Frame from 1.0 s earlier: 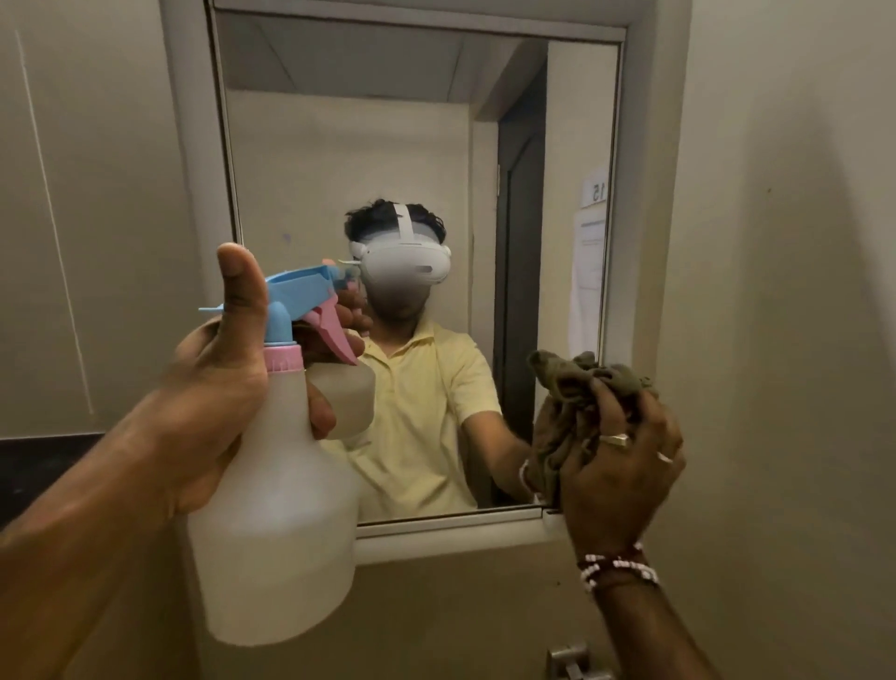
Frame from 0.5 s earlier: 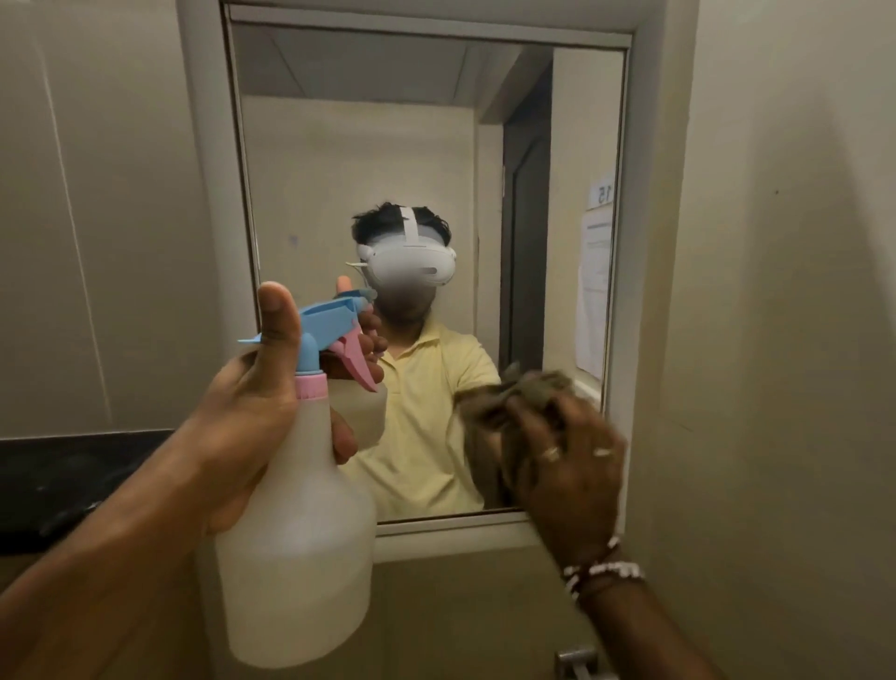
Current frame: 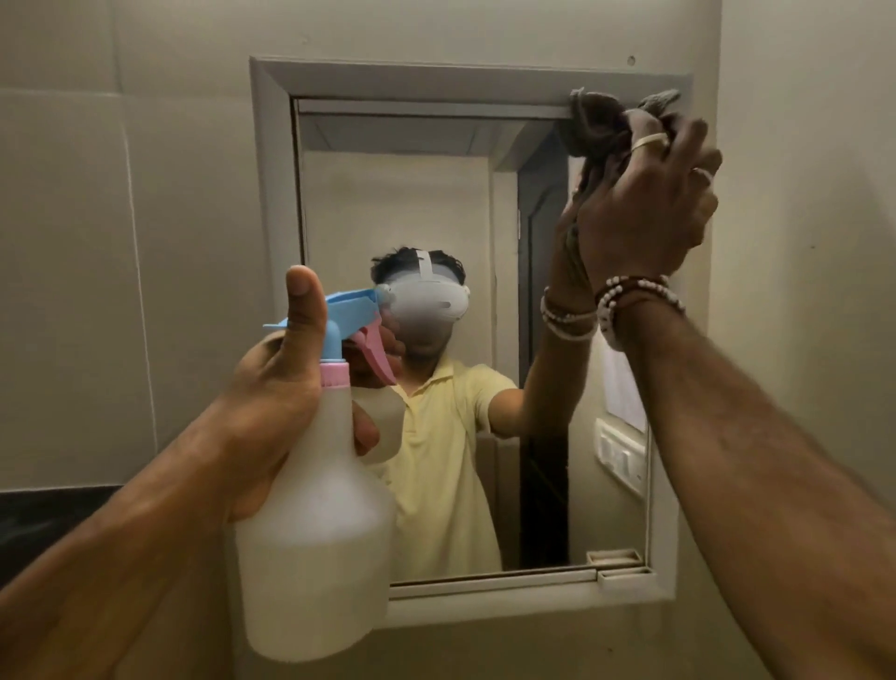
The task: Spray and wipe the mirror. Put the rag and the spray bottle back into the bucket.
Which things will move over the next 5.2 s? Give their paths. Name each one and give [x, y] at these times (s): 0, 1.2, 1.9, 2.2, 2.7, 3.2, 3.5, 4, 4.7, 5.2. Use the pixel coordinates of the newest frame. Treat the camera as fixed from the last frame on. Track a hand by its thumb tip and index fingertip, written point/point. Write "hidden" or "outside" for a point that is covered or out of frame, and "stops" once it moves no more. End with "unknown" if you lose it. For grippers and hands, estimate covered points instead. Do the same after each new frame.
translucent spray bottle with blue and pink trigger: [319, 498] [217, 646] [247, 648] [314, 581] [402, 655] outside outside outside hidden hidden
olive-brown rag: [616, 140] [388, 443] [507, 534] [536, 484] [585, 400] [587, 531] [561, 538] outside hidden hidden
left hand: [328, 275]/[406, 373] [186, 390]/[288, 439] [218, 395]/[335, 436] [292, 337]/[397, 437] [375, 474]/[443, 465] [425, 593]/[457, 565] [405, 632]/[434, 589] outside unknown
right hand: [624, 162]/[640, 113] [384, 463]/[362, 448] [497, 565]/[466, 566] unknown

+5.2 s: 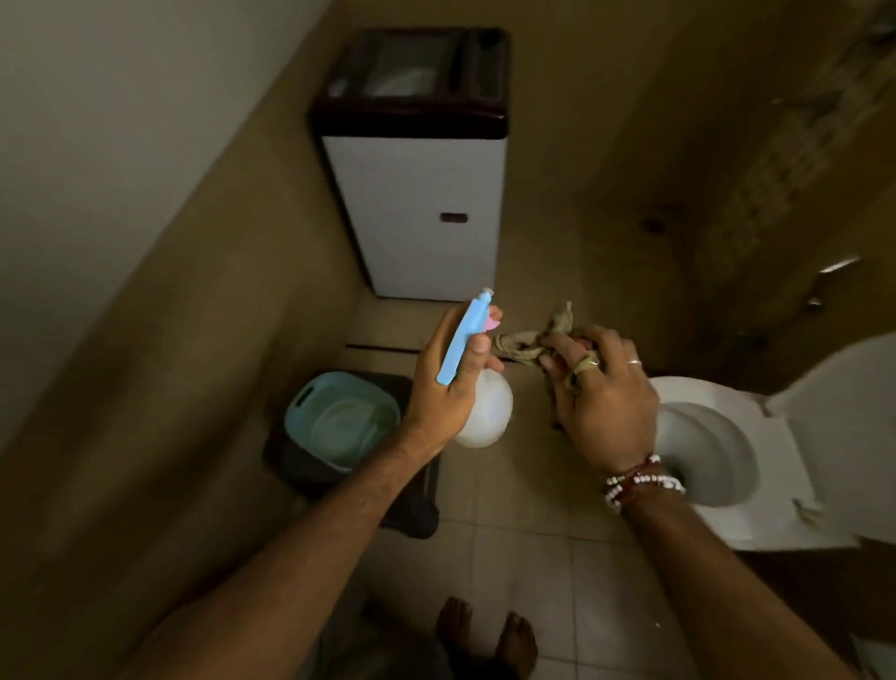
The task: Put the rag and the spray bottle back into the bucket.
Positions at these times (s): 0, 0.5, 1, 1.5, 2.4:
translucent spray bottle with blue and pink trigger: [479, 381] [319, 363] [314, 386] [316, 397] [307, 397]
olive-brown rag: [549, 346] [361, 361] [356, 400] [369, 422] [348, 411]
left hand: [483, 324]/[483, 302] [315, 341]/[317, 333] [322, 377]/[320, 355] [327, 392]/[319, 369] [314, 393]/[299, 362]
right hand: [553, 357]/[558, 334] [361, 368]/[372, 364] [353, 400]/[365, 399] [351, 427]/[380, 413] [343, 415]/[372, 388]

